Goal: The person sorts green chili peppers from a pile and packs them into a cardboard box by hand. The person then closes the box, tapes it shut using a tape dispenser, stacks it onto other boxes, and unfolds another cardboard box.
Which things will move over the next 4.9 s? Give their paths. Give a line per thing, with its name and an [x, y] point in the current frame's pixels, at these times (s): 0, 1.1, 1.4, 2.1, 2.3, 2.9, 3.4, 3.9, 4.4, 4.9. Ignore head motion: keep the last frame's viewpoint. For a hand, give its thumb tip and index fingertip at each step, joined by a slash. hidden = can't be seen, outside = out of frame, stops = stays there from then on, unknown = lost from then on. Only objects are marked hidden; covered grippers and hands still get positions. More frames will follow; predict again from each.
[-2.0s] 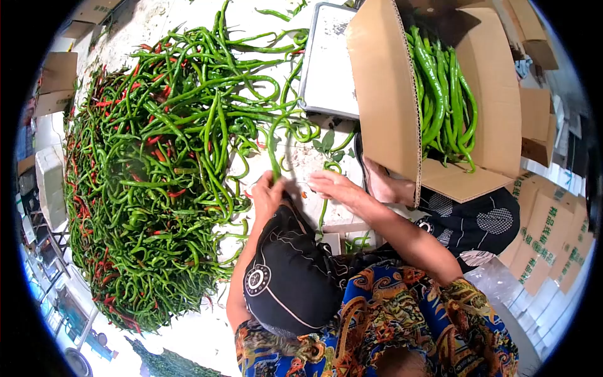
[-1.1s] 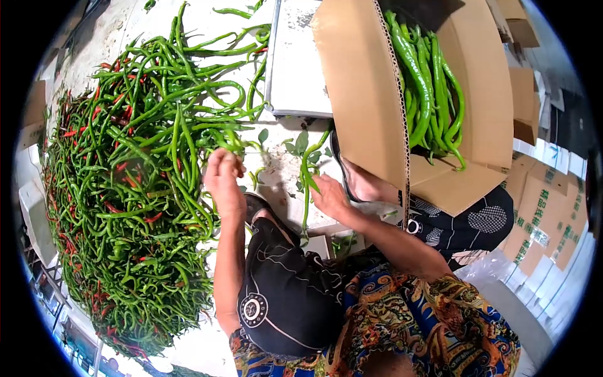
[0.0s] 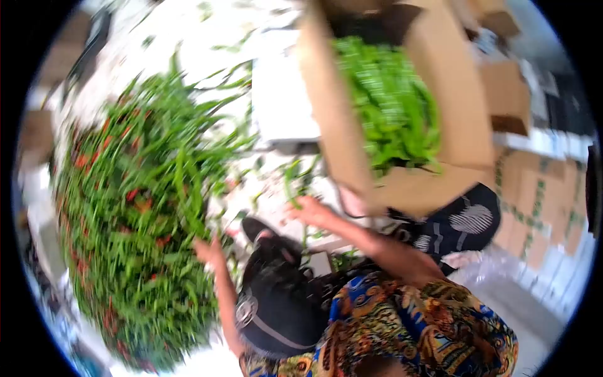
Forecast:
bunch of green chili peppers: [292, 193] [262, 195] [262, 194] [265, 178] [277, 166] [240, 178] [253, 199] [284, 199] [286, 223] [262, 241]
handful of green chili peppers: [188, 193] [185, 178] [196, 211] [216, 206] [196, 222] hidden hidden hidden hidden hidden
left hand: [215, 233]/[196, 238] [201, 199]/[190, 191] [219, 226]/[225, 230] [243, 231]/[244, 227] [218, 235]/[219, 220] [253, 219]/[224, 189] [193, 251]/[184, 235] [237, 300]/[233, 293] [212, 373]/[201, 358] [298, 334]/[266, 335]
right hand: [289, 215]/[288, 214] [256, 189]/[249, 189] [255, 194]/[250, 194] [255, 179]/[248, 174] [270, 158]/[263, 159] [225, 198]/[224, 186] [247, 214]/[236, 200] [282, 175]/[250, 171] [277, 183]/[238, 180] [247, 259]/[224, 229]

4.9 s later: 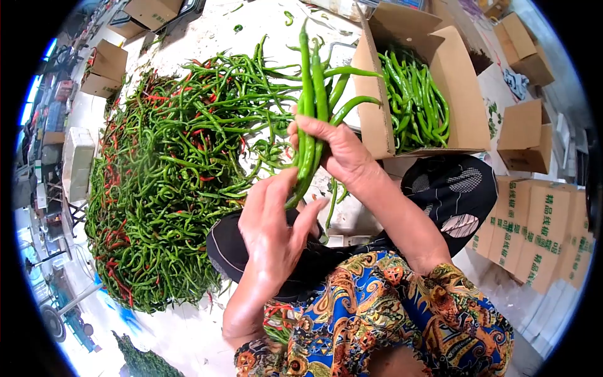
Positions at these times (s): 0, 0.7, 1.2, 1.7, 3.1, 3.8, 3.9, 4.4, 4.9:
bunch of green chili peppers: [314, 118] [314, 136] [319, 147] [330, 133] [310, 148] [395, 60] [418, 52] [425, 68] [404, 66]
left hand: [312, 199]/[294, 169] [318, 195]/[306, 186] [316, 188]/[311, 180] [291, 179]/[286, 167] [239, 258]/[206, 228] [465, 67]/[445, 60] [488, 77]/[470, 58] [424, 56]/[451, 58] [277, 64]/[284, 55]
right hand: [304, 118]/[293, 111] [302, 140]/[294, 139] [304, 153]/[303, 139] [309, 143]/[306, 135] [288, 176]/[270, 165] [513, 155]/[511, 136] [495, 150]/[492, 139] [415, 180]/[413, 172] [338, 201]/[337, 195]

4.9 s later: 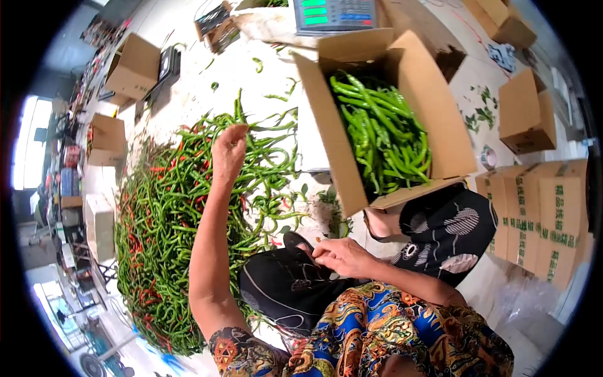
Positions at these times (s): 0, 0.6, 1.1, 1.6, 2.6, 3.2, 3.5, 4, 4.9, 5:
single green chili pepper: hidden hidden hidden hidden [243, 108] [307, 188] stops
bunch of green chili peppers: hidden hidden hidden hidden hidden [260, 172] [257, 176] [209, 201] [209, 209] [203, 214]
left hand: [241, 139]/[245, 127] [259, 143]/[260, 116] [274, 194]/[276, 189] [287, 139]/[287, 133] [248, 113]/[249, 113] [275, 197]/[260, 173] [268, 175]/[270, 166] [197, 183]/[194, 182] [191, 199]/[193, 190] [182, 202]/[186, 190]
right hand: [319, 261]/[319, 254] [318, 239]/[321, 235] [321, 235]/[323, 231] [321, 234]/[323, 231] [330, 233]/[330, 232] [328, 233]/[329, 233] [325, 232]/[326, 230] [322, 235]/[322, 233] [312, 230]/[310, 227] [309, 227]/[308, 224]

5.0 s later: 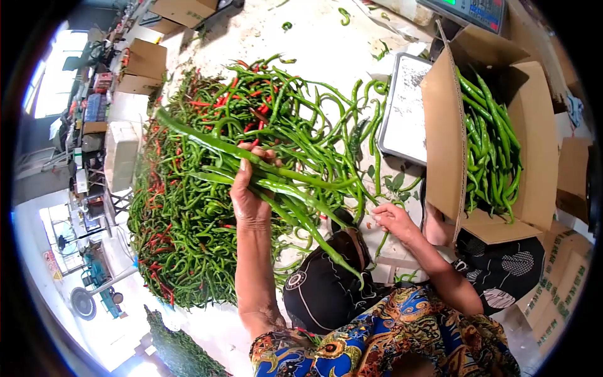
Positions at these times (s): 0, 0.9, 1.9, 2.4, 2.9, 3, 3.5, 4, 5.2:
bunch of green chili peppers: [266, 179] [358, 240] [396, 248] [417, 249] [430, 246] [429, 247] [423, 251] [416, 248] [395, 249]
pair of long green chili peppers: hidden hidden hidden [351, 277] [358, 274] [355, 272] [353, 278] [355, 274] [368, 283]
left hand: [244, 162]/[250, 145] [383, 270]/[383, 231] [409, 227]/[412, 214] [369, 258]/[365, 249] [368, 263]/[374, 249] [359, 261]/[366, 242] [347, 269]/[352, 245] [355, 260]/[360, 241] [389, 272]/[386, 256]
right hand: [377, 217]/[374, 212] [358, 309]/[352, 224] [383, 280]/[381, 250] [399, 275]/[403, 248] [419, 259]/[419, 237] [423, 257]/[417, 237] [424, 254]/[409, 237] [412, 254]/[400, 238] [396, 271]/[400, 242]

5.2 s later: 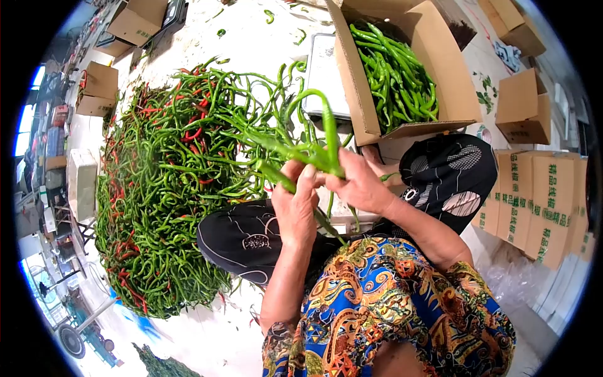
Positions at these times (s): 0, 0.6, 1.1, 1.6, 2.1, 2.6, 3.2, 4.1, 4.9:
bunch of green chili peppers: [316, 158] [286, 171] [339, 157] [327, 161] [326, 158] [334, 149] [439, 42] [414, 48] [404, 54]
pair of long green chili peppers: [294, 188] [282, 185] [296, 181] [277, 173] [271, 165] [278, 173] [198, 204] [243, 349] hidden
left hand: [306, 165]/[306, 161] [294, 158]/[294, 152] [301, 157]/[306, 154] [285, 148]/[285, 138] [289, 146]/[283, 136] [279, 147]/[287, 139] [152, 165]/[167, 133] [241, 341]/[242, 340] [221, 272]/[217, 266]
right hand: [323, 179]/[317, 149] [310, 195]/[305, 158] [323, 128]/[312, 141] [305, 158]/[298, 164] [314, 159]/[312, 145] [323, 160]/[314, 146] [424, 9]/outside [426, 42]/[424, 41] [417, 34]/[427, 28]

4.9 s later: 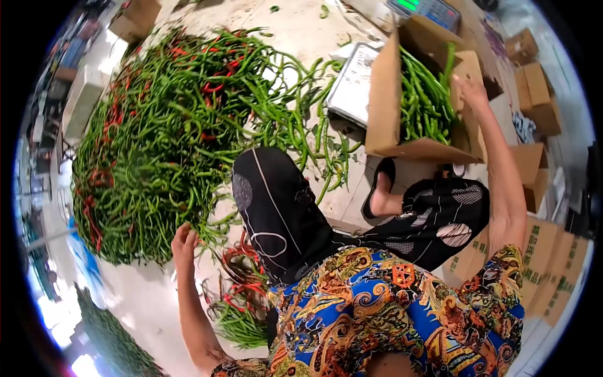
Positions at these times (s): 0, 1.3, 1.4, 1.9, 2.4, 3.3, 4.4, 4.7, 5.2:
bunch of green chili peppers: hidden [329, 144] [333, 144] [333, 138] [337, 137] [331, 131] [324, 127] [325, 127] [331, 112]
handful of curved green chili peppers: hidden hidden hidden hidden hidden [252, 55] [255, 52] [283, 69] [288, 65]
left hand: [193, 231]/[190, 224] [311, 112]/[311, 109] [314, 105]/[314, 100] [311, 95]/[309, 101] [316, 106]/[309, 101] [303, 93]/[298, 90] [253, 61]/[251, 59] [284, 75]/[273, 76] [288, 67]/[293, 70]
right hand: [455, 75]/[464, 75] [327, 156]/[326, 164] [329, 157]/[327, 164] [329, 148]/[327, 152] [327, 146]/[329, 147] [323, 142]/[322, 144] [315, 135]/[318, 140] [315, 135]/[319, 139] [322, 115]/[321, 118]

